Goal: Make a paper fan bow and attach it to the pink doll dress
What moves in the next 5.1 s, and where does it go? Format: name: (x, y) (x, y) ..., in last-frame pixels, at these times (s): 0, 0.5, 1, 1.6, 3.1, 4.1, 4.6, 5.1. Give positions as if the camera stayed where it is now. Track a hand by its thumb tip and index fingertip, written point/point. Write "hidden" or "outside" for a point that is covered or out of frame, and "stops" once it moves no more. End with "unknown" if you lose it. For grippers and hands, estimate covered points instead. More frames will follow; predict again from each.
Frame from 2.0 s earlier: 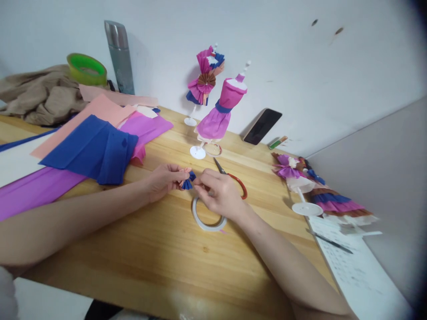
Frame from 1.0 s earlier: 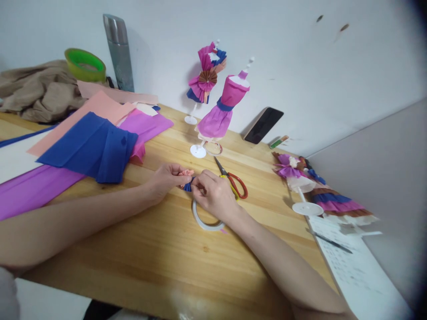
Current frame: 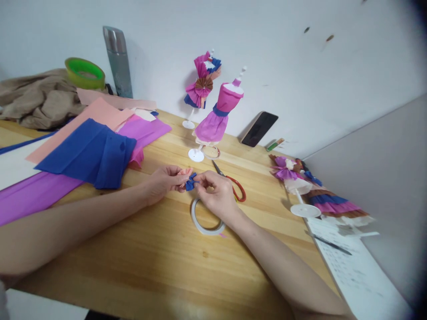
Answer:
blue and peach paper fan bow: (189, 180) (192, 178) (190, 179) (192, 179) (192, 177) (180, 186) (183, 186) (190, 178)
left hand: (193, 176)/(188, 182) (189, 175)/(187, 181) (190, 174)/(188, 180) (191, 175)/(188, 180) (185, 168)/(189, 166) (177, 156)/(170, 177) (180, 160)/(180, 170) (190, 181)/(190, 170)
right hand: (198, 184)/(194, 185) (201, 182)/(197, 183) (202, 182)/(197, 185) (203, 175)/(200, 170) (197, 184)/(195, 170) (192, 183)/(182, 179) (190, 181)/(185, 184) (200, 180)/(196, 182)

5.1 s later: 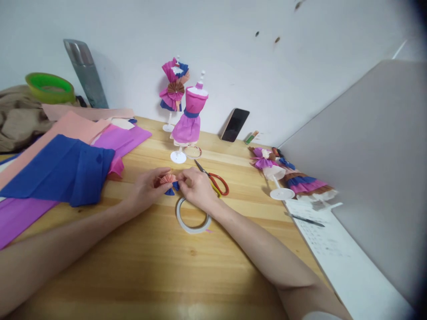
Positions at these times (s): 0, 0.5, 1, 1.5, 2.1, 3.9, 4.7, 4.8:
blue and peach paper fan bow: (170, 182) (173, 179) (172, 178) (170, 179) (193, 160) (196, 169) stops
cream and brown paper fan bow: (268, 154) (268, 154) (268, 154) (268, 154) (268, 154) hidden (175, 179) (176, 179)
left hand: (172, 184)/(172, 174) (172, 181)/(170, 170) (173, 182)/(170, 174) (173, 179)/(172, 178) (165, 174)/(168, 173) (167, 178)/(168, 173) (173, 175)/(166, 180) (173, 175)/(166, 179)
right hand: (183, 182)/(178, 184) (185, 179)/(181, 181) (183, 178)/(180, 181) (180, 180)/(178, 185) (203, 163)/(200, 164) unknown

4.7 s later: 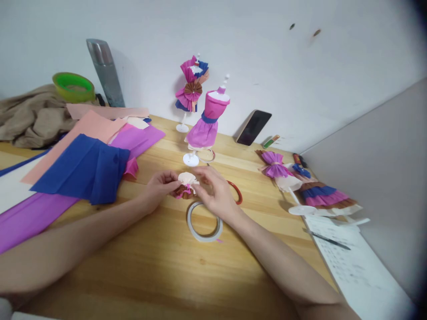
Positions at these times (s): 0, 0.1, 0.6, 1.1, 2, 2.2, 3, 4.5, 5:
cream and brown paper fan bow: (187, 182) (188, 182) (187, 189) (197, 188) (189, 191) (190, 191) (187, 185) (195, 186) (193, 188)
left hand: (186, 182)/(179, 185) (187, 182)/(179, 184) (189, 188)/(187, 178) (191, 194)/(193, 175) (190, 193)/(182, 193) (190, 191)/(181, 191) (188, 185)/(180, 187) stops
right hand: (193, 186)/(189, 175) (191, 193)/(189, 182) (194, 183)/(193, 189) (198, 178)/(200, 177) (188, 195)/(190, 198) (196, 191)/(194, 198) (207, 177)/(204, 179) unknown

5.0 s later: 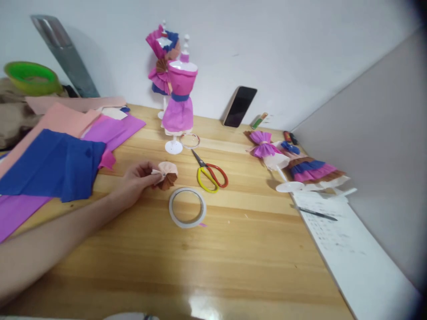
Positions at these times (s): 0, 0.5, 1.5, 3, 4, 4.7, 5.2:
cream and brown paper fan bow: (165, 175) (166, 181) (157, 172) (157, 171) (163, 180) (160, 178) (160, 171)
left hand: (164, 176)/(157, 176) (164, 183)/(157, 182) (164, 174)/(160, 174) (161, 176)/(156, 178) (167, 184)/(158, 185) (163, 177)/(165, 182) (156, 171)/(158, 177)

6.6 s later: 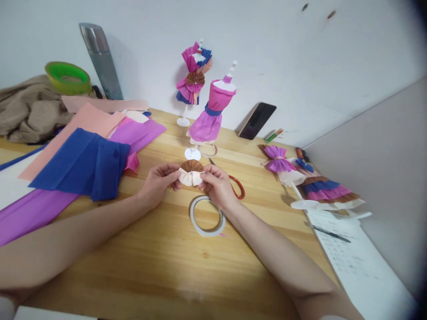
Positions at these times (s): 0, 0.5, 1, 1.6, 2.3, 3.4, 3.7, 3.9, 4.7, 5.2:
cream and brown paper fan bow: (191, 173) (192, 173) (190, 176) (187, 176) (182, 177) (182, 184) (181, 184) (182, 185) (187, 190) (183, 185)
left hand: (184, 172)/(180, 172) (184, 175)/(180, 170) (186, 176)/(179, 170) (184, 171)/(175, 170) (188, 177)/(189, 173) (193, 187)/(192, 181) (190, 189)/(191, 171) (191, 191)/(193, 168) (193, 185)/(182, 192) (189, 182)/(188, 186)
right hand: (200, 174)/(203, 173) (199, 174)/(203, 174) (198, 175)/(201, 175) (195, 175)/(197, 177) (191, 186)/(191, 172) (186, 187)/(188, 176) (187, 186)/(189, 179) (190, 182)/(193, 184) (197, 179)/(195, 176) (190, 188)/(189, 187)

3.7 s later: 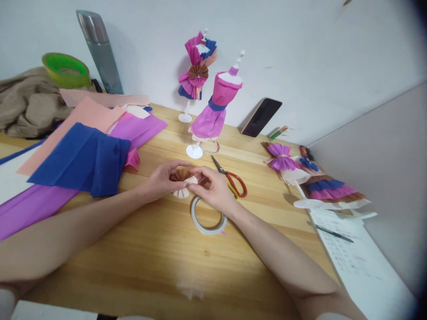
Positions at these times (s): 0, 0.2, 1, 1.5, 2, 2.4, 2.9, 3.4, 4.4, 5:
left hand: (192, 186)/(193, 168) (192, 188)/(194, 165) (195, 182)/(183, 190) (191, 179)/(189, 184) (188, 174)/(182, 182) (187, 171)/(182, 180) (186, 171)/(178, 182) (191, 180)/(188, 179) (187, 173)/(181, 181) (189, 174)/(183, 179)
right hand: (188, 184)/(190, 177) (191, 179)/(195, 181) (199, 177)/(197, 173) (192, 186)/(191, 185) (193, 183)/(193, 182) (192, 185)/(189, 174) (195, 180)/(196, 182) (194, 181)/(197, 183) (193, 183)/(192, 175) (192, 182)/(194, 181)

